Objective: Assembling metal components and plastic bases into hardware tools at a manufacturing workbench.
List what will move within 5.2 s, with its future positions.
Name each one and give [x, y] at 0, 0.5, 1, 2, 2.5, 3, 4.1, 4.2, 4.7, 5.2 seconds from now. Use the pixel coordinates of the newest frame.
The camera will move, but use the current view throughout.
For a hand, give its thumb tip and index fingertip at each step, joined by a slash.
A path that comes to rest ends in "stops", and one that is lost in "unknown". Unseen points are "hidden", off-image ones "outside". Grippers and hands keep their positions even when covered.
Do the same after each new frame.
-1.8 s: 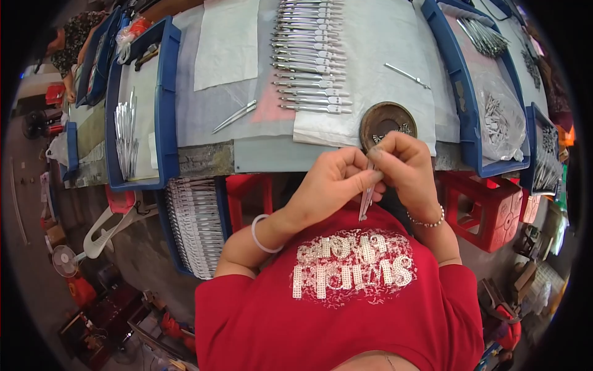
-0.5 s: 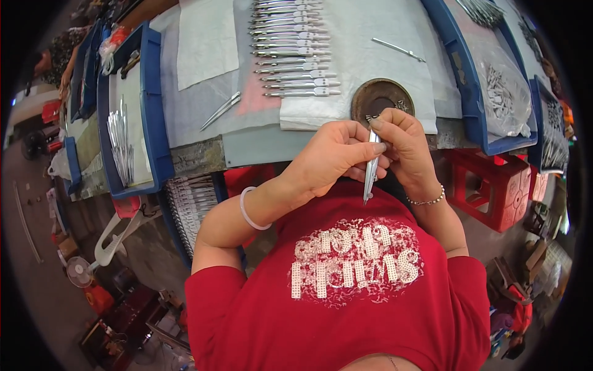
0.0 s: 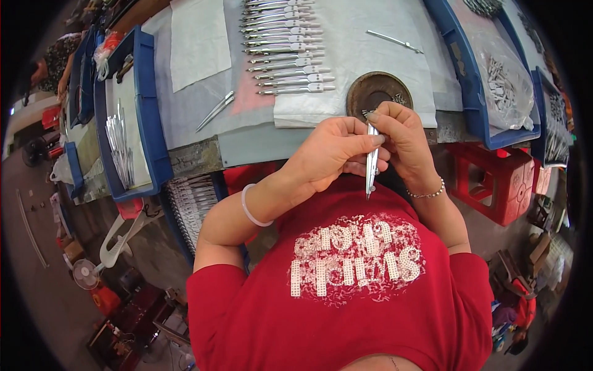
silver metal compass body: [372, 165] [368, 157] [380, 145] [376, 144] [395, 152] [368, 155] [352, 173] [353, 173] [350, 176] [349, 177]
white plastic compass head: hidden hidden hidden [506, 99] [421, 136] [391, 146] [366, 141] [368, 141] [361, 142] [361, 143]
left hand: [378, 134]/[375, 140] [379, 133]/[373, 138] [371, 109]/[388, 136] [375, 142]/[387, 143] [399, 163]/[396, 138] [382, 163]/[379, 141] [355, 135]/[375, 153] [356, 135]/[376, 152] [346, 134]/[368, 156] [345, 136]/[372, 154]
right hand: [373, 114]/[378, 124] [372, 109]/[378, 120] [399, 120]/[399, 130] [506, 109]/[510, 100] [425, 140]/[427, 123] [391, 156]/[397, 138] [353, 60]/[346, 76] [356, 59]/[348, 75] [359, 55]/[350, 72] unknown

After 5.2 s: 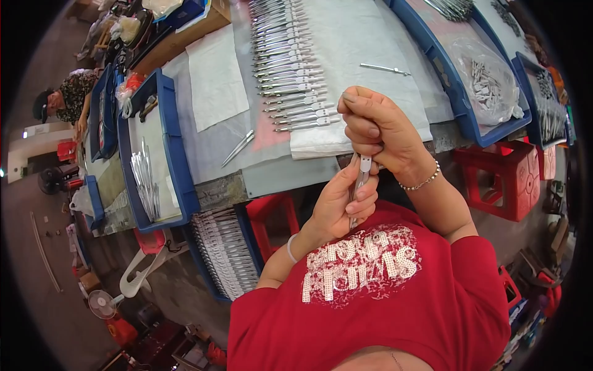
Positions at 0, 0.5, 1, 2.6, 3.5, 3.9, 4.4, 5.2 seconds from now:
silver metal compass body: [359, 193] [363, 187] [352, 180] [348, 178] [358, 188] [341, 185] stops
white plastic compass head: [365, 163] [370, 156] [356, 146] [354, 148] [369, 158] [347, 155] [347, 153] [351, 152]
small metal screw: hidden hidden [392, 121] [359, 154] hidden hidden hidden hidden
small metal screw: hidden hidden hidden hidden hidden hidden [370, 136] [354, 155]
left hand: [352, 159]/[376, 171] [356, 153]/[375, 164] [341, 146]/[364, 155] [343, 150]/[356, 161] [357, 159]/[375, 159] [336, 158]/[355, 162] [334, 156]/[356, 162] [339, 151]/[352, 161]

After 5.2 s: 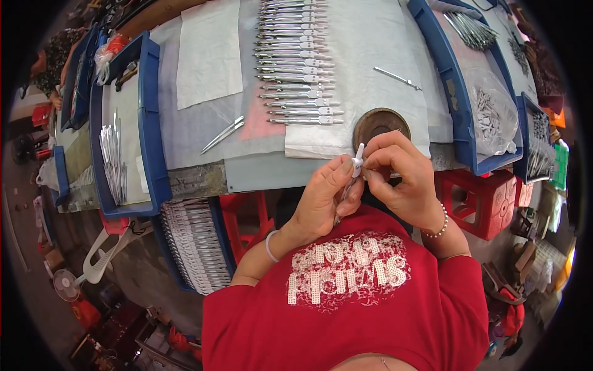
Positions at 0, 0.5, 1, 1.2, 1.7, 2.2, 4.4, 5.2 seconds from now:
silver metal compass body: [346, 195] [351, 200] [338, 199] [327, 212] [283, 99] [276, 77] [295, 97] [295, 97]
white plastic compass head: [358, 163] [368, 173] [351, 164] [342, 142] [320, 96] hidden [332, 100] [332, 100]
left hand: [345, 160]/[356, 173] [359, 170]/[371, 176] [341, 162]/[362, 168] [345, 170]/[359, 172] [178, 270]/[159, 240] outside unknown
right hand: [372, 169]/[375, 165] [369, 177]/[360, 168] [378, 157]/[371, 149] [363, 195]/[351, 181] [330, 100]/[325, 93] [319, 93]/[317, 87] [324, 234]/[327, 229] [331, 237]/[329, 232]

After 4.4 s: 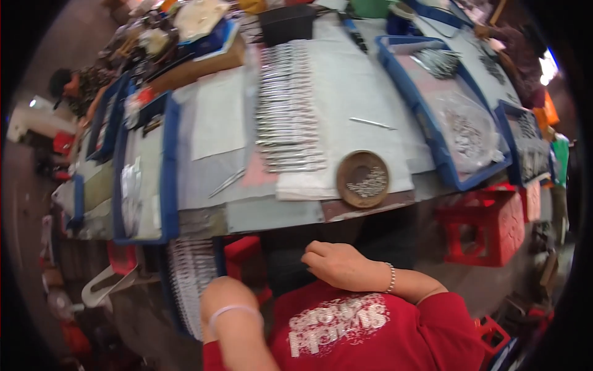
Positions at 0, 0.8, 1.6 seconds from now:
right hand: [317, 267]/[319, 261] [327, 275]/[325, 270] [325, 276]/[323, 271]

